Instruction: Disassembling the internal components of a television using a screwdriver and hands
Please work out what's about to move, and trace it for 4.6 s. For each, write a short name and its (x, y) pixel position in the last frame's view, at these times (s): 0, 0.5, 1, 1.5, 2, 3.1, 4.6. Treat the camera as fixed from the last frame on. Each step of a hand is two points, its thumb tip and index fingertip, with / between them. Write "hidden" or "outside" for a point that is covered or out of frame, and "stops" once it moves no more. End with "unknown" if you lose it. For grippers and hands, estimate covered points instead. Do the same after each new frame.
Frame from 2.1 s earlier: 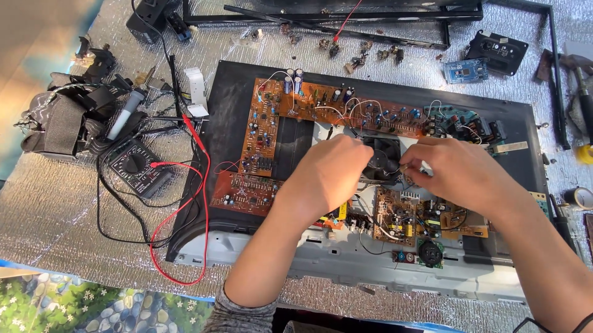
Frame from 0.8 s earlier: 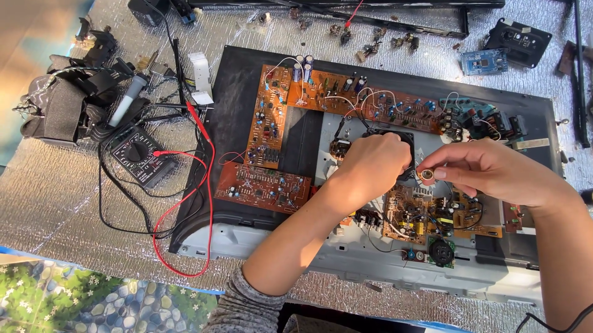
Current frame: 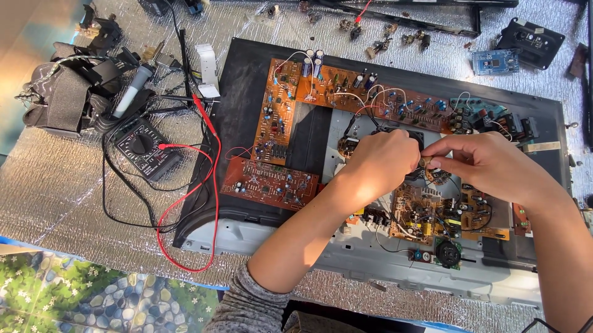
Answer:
right hand: (437, 164)/(428, 161) (437, 167)/(429, 164) (436, 169)/(429, 165) (435, 170)/(427, 167) (443, 166)/(435, 164) (434, 167)/(431, 164) (435, 177)/(425, 168)

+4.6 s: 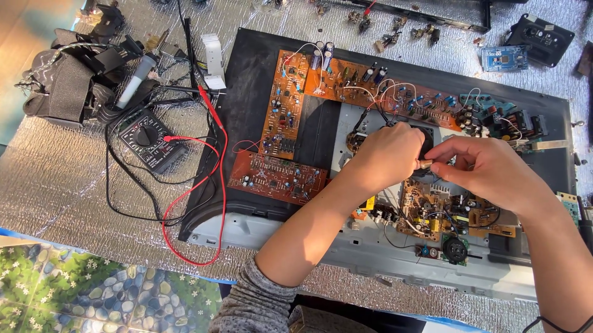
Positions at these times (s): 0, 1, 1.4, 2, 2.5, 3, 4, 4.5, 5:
small round copper coil component: (425, 164) (425, 169) (429, 163) (430, 164) (415, 128) hidden hidden hidden hidden
left hand: (413, 161)/(408, 158) (404, 151)/(409, 158) (403, 152)/(411, 157) (401, 152)/(403, 153) (411, 117)/(409, 127) (416, 116)/(411, 122) (412, 118)/(399, 129) stops
right hand: (440, 174)/(430, 164) (430, 179)/(430, 168) (433, 172)/(436, 162) (439, 172)/(435, 161) (422, 131)/(423, 125) (421, 166)/(421, 168) (424, 137)/(431, 135) (429, 139)/(435, 135) (421, 139)/(430, 136)

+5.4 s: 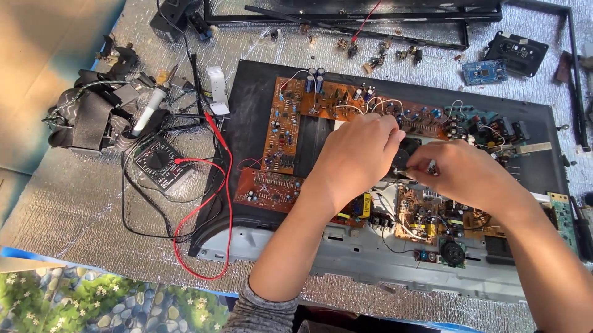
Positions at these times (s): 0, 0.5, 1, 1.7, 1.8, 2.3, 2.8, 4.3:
small round copper coil component: (407, 172) (419, 157) (418, 167) (425, 167) (426, 166) (427, 168) (429, 170) (429, 175)
left hand: (395, 133)/(385, 141) (391, 162)/(396, 158) (393, 166)/(397, 167) (396, 168)/(402, 166) (397, 167)/(402, 166) (403, 170)/(409, 167) (409, 166)/(411, 168) (410, 169)/(413, 169)
right hand: (418, 177)/(412, 170) (432, 162)/(424, 154) (426, 178)/(422, 166) (438, 172)/(429, 163) (438, 171)/(430, 163) (438, 170)/(430, 168) (439, 172)/(432, 172) (441, 175)/(435, 173)

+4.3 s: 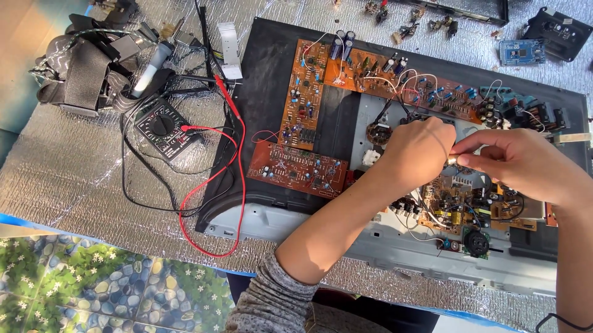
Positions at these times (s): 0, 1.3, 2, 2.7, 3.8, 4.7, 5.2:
small round copper coil component: (453, 160) (451, 156) (450, 156) (447, 157) (464, 155) (568, 312) (541, 302)
left hand: (434, 153)/(436, 154) (429, 156)/(433, 156) (435, 156)/(432, 153) (439, 156)/(433, 153) (431, 154)/(434, 160) (441, 157)/(446, 157) (459, 158)/(457, 143)
right hand: (467, 161)/(459, 158) (466, 159)/(458, 154) (466, 158)/(457, 155) (463, 163)/(459, 157) (475, 160)/(469, 157) (574, 327)/(581, 320) (548, 318)/(561, 304)

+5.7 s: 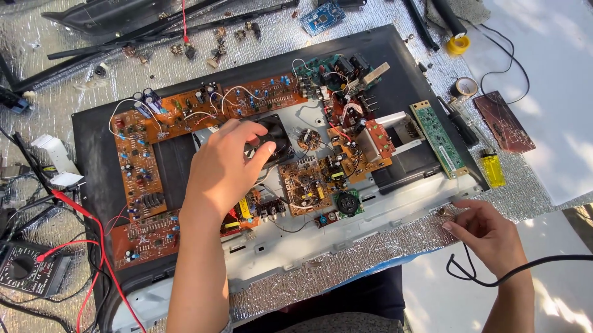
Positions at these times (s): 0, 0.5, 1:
right hand: (448, 228)/(453, 208) (449, 217)/(451, 214) (461, 141)/(471, 134)

